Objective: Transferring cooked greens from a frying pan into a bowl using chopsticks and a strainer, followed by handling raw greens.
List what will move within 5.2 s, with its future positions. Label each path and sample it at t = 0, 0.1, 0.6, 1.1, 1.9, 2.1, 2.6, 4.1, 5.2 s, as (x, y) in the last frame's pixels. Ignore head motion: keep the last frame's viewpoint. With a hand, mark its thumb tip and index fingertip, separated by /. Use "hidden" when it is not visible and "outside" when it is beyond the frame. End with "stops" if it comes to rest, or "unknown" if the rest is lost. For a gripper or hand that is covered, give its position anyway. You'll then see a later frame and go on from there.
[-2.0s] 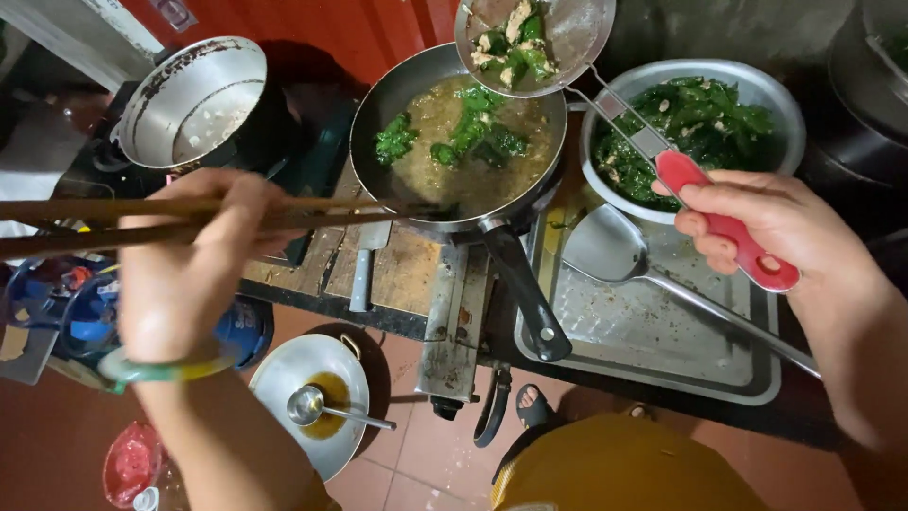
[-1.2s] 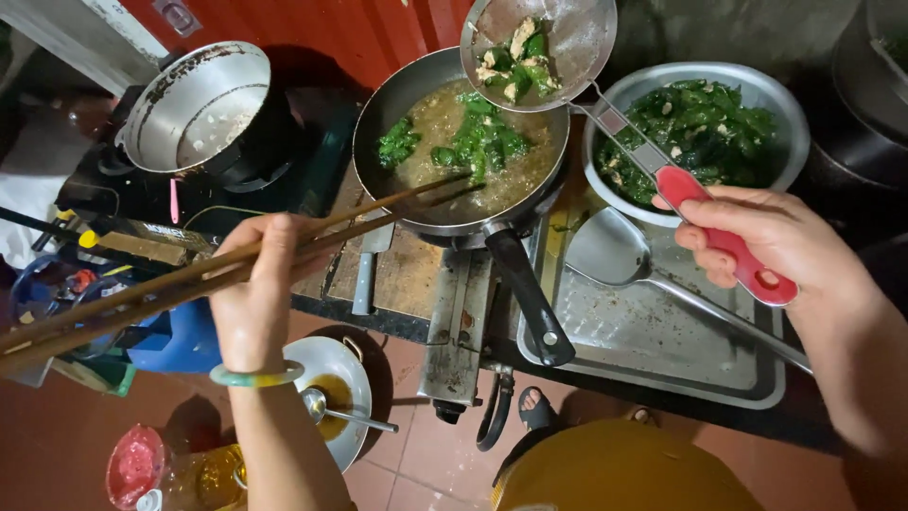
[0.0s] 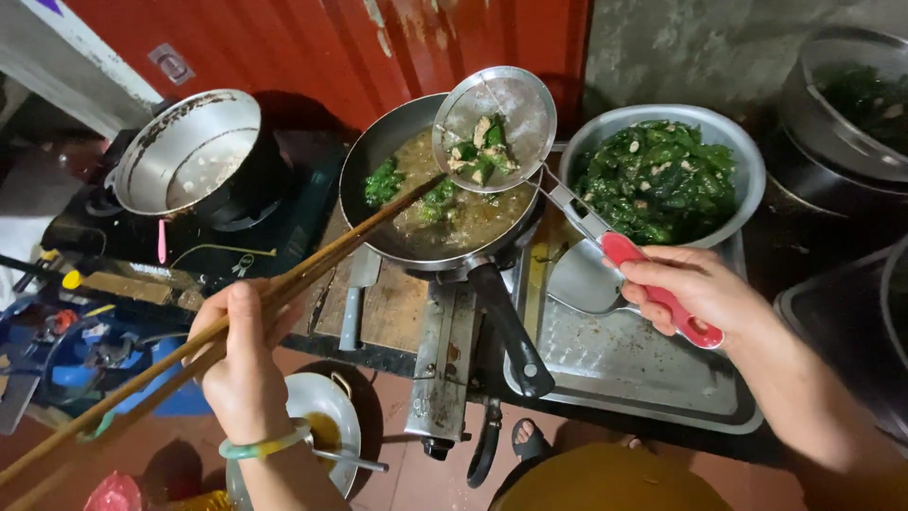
pair of long wooden chopsticks: (220, 338) (207, 348) (217, 328) (218, 298) (191, 293) (218, 263) (214, 297) (199, 291) (253, 242)
mesh strainer with red handle: (559, 193) (559, 193) (557, 198) (567, 194) (573, 185) (569, 179) (573, 181) (585, 181) (569, 169)
left hand: (238, 288)/(263, 294) (233, 296)/(255, 300) (272, 280)/(293, 278) (265, 254)/(282, 262) (257, 242)/(273, 240) (263, 220)/(280, 224) (257, 244)/(273, 245) (225, 247)/(234, 250) (297, 198)/(314, 205)
right hand: (625, 274)/(611, 275) (627, 274)/(608, 269) (629, 276)/(606, 272) (637, 276)/(610, 269) (644, 265)/(616, 255) (642, 256)/(617, 248) (642, 259)/(619, 253) (649, 267)/(625, 260) (637, 251)/(615, 245)

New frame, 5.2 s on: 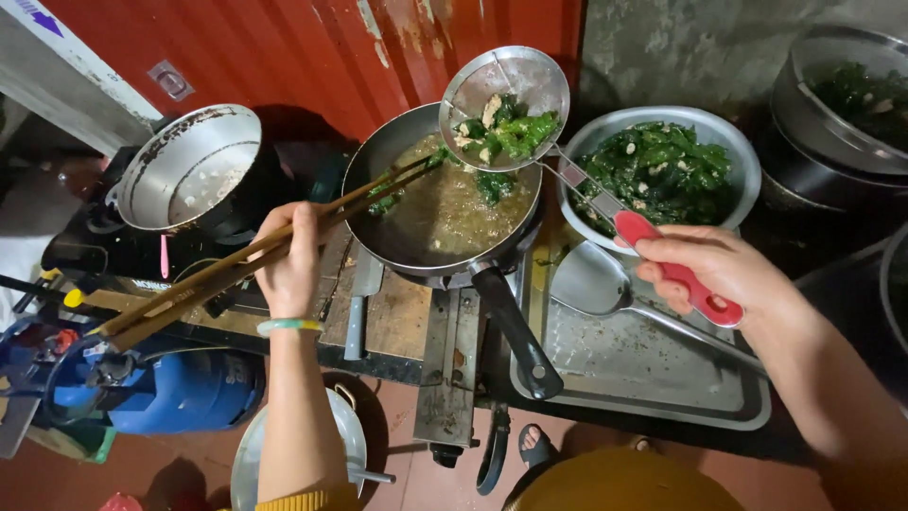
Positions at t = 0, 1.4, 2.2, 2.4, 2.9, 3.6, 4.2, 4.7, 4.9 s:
pair of long wooden chopsticks: (263, 251) (366, 289) (327, 318) (294, 306) (299, 333) (279, 341) (290, 341) (347, 353) (366, 359)
mesh strainer with red handle: (570, 172) (585, 146) (585, 153) (589, 154) (573, 166) (578, 170) (580, 157) (579, 171) (580, 171)
fried green leaf roll: hidden hidden (456, 149) (466, 149) (445, 192) (433, 177) (482, 86) (477, 108) (478, 108)
left hand: (305, 207)/(321, 214) (372, 245)/(383, 244) (350, 256)/(364, 252) (296, 276)/(308, 279) (333, 275)/(344, 270) (293, 297)/(308, 300) (317, 278)/(333, 281) (355, 310)/(366, 306) (381, 317)/(386, 303)
right hand: (641, 249)/(618, 244) (656, 218)/(628, 214) (658, 229)/(632, 225) (660, 229)/(636, 226) (646, 237)/(622, 230) (645, 250)/(626, 251) (645, 239)/(623, 233) (646, 247)/(636, 252) (648, 247)/(641, 255)

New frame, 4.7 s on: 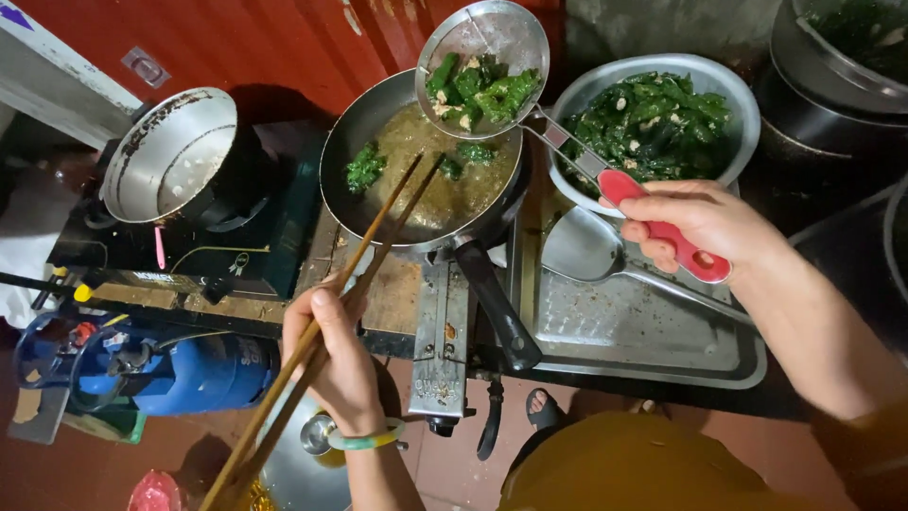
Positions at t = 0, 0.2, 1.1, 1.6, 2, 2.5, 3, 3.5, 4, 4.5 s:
pair of long wooden chopsticks: (319, 338) (338, 343) (270, 310) (317, 262) (262, 272) (193, 278) (307, 233) (203, 265) (292, 206) (214, 215)
mesh strainer with red handle: (553, 135) (554, 134) (535, 148) (547, 120) (571, 124) (534, 104) (522, 86) (516, 136) (544, 107) (558, 108)
fried green leaf roll: (441, 74) (442, 74) (432, 66) (427, 61) (453, 61) hidden hidden hidden hidden hidden
fried green leaf roll: (448, 168) (449, 166) (416, 98) hidden hidden hidden hidden hidden hidden hidden
fried green leaf roll: (477, 153) (477, 153) (478, 146) (479, 142) (432, 130) hidden hidden hidden hidden hidden
fried green leaf roll: hidden hidden hidden hidden hidden hidden (433, 112) (406, 96) hidden hidden
left hand: (324, 295)/(337, 290) (349, 301)/(357, 286) (276, 244)/(299, 235) (351, 217)/(367, 224) (276, 229)/(280, 235) (200, 219)/(223, 221) (339, 179)/(349, 180) (215, 197)/(236, 195) (324, 164)/(335, 168) (239, 172)/(257, 181)
right hand: (627, 211)/(616, 217) (628, 211)/(621, 220) (615, 214)/(601, 220) (627, 191)/(601, 190) (648, 206)/(632, 207) (613, 166)/(603, 172) (609, 148)/(597, 158) (604, 198)/(598, 207) (633, 175)/(604, 176) (646, 179)/(620, 181)

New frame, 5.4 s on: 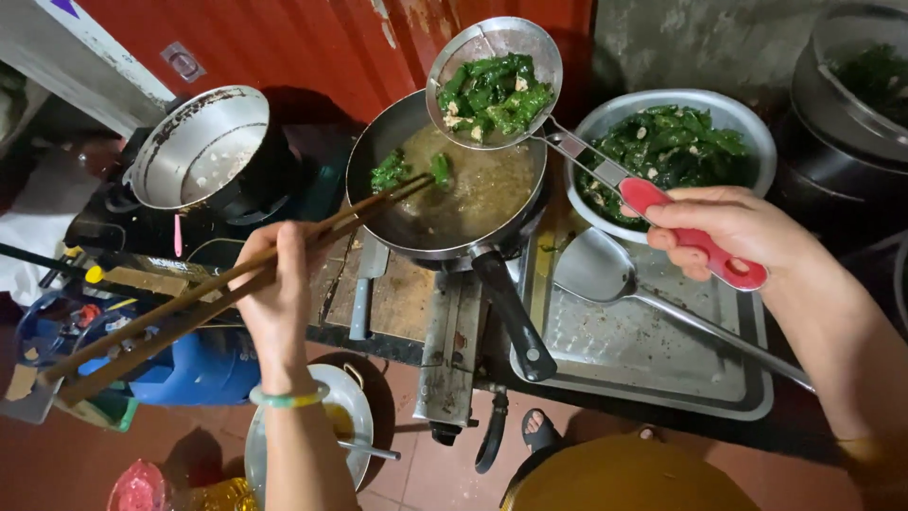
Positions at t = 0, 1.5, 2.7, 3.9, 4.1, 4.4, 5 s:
pair of long wooden chopsticks: (241, 281) (336, 269) (266, 334) (298, 303) (260, 326) (219, 315) (230, 300)
mesh strainer with red handle: (569, 145) (573, 147) (566, 155) (562, 160) (564, 158) (555, 171) (555, 175)
fried green leaf roll: (441, 169) (500, 157) (490, 178) (499, 194) (475, 195) (417, 115) hidden
left hand: (292, 226)/(307, 233) (352, 227)/(369, 230) (335, 277)/(342, 272) (322, 262)/(334, 265) (294, 282)/(301, 287) (242, 262)/(251, 267) (275, 238)/(292, 241)
right hand: (654, 215)/(621, 214) (657, 215)/(633, 219) (646, 221)/(618, 218) (639, 224)/(613, 223) (641, 229)/(619, 230) (629, 236)/(621, 244) (631, 236)/(612, 233)

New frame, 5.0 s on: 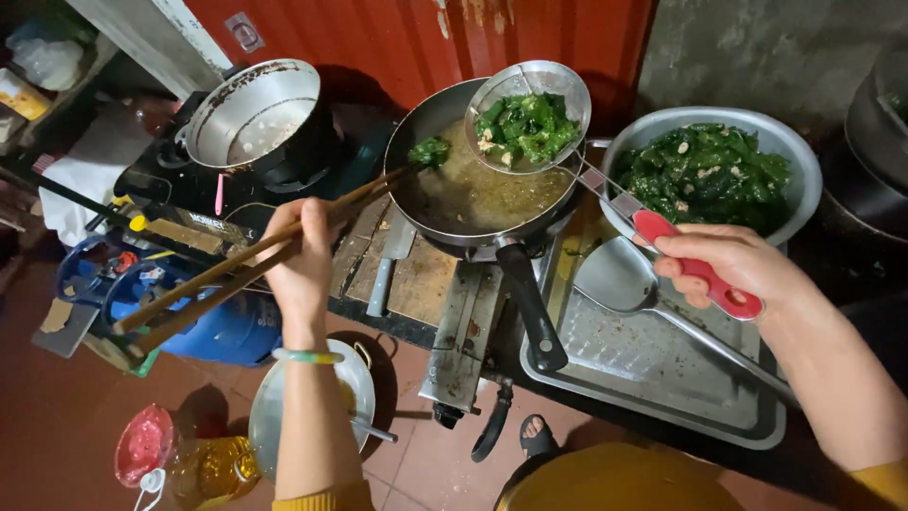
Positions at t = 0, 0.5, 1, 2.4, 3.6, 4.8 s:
pair of long wooden chopsticks: (267, 255) (278, 243) (286, 226) (316, 238) (335, 243) (280, 195)
mesh strainer with red handle: (590, 177) (610, 164) (612, 161) (590, 179) (603, 168) (602, 192)
fried green leaf roll: (428, 152) (435, 148) (441, 150) (493, 77) hidden hidden
left hand: (315, 203)/(330, 208) (311, 196)/(328, 199) (310, 181)/(326, 187) (343, 175)/(359, 178) (360, 185)/(380, 183) (237, 219)/(227, 224)
right hand: (659, 246)/(640, 242) (679, 238)/(653, 232) (682, 234)/(655, 229) (660, 246)/(648, 250) (663, 245)/(644, 242) (658, 264)/(639, 263)

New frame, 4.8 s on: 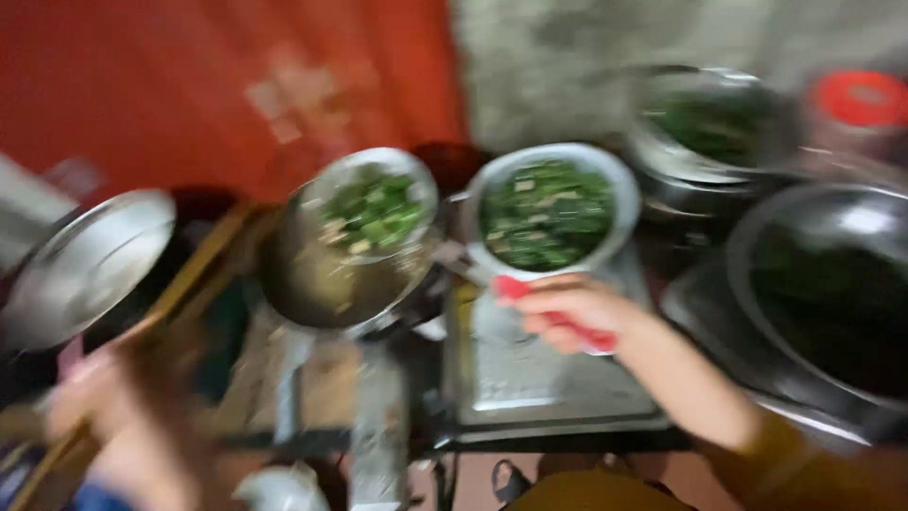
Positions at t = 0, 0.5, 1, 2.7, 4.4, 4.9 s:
pair of long wooden chopsticks: (135, 348) (346, 268) (483, 217) outside stops
mesh strainer with red handle: (451, 255) (691, 166) (773, 124) (777, 190) stops
long metal spatula: (576, 332) (576, 332) (576, 332) (579, 350) outside outside
right hand: (517, 304)/(505, 307) (803, 278)/(782, 278) (827, 236)/(837, 207) unknown

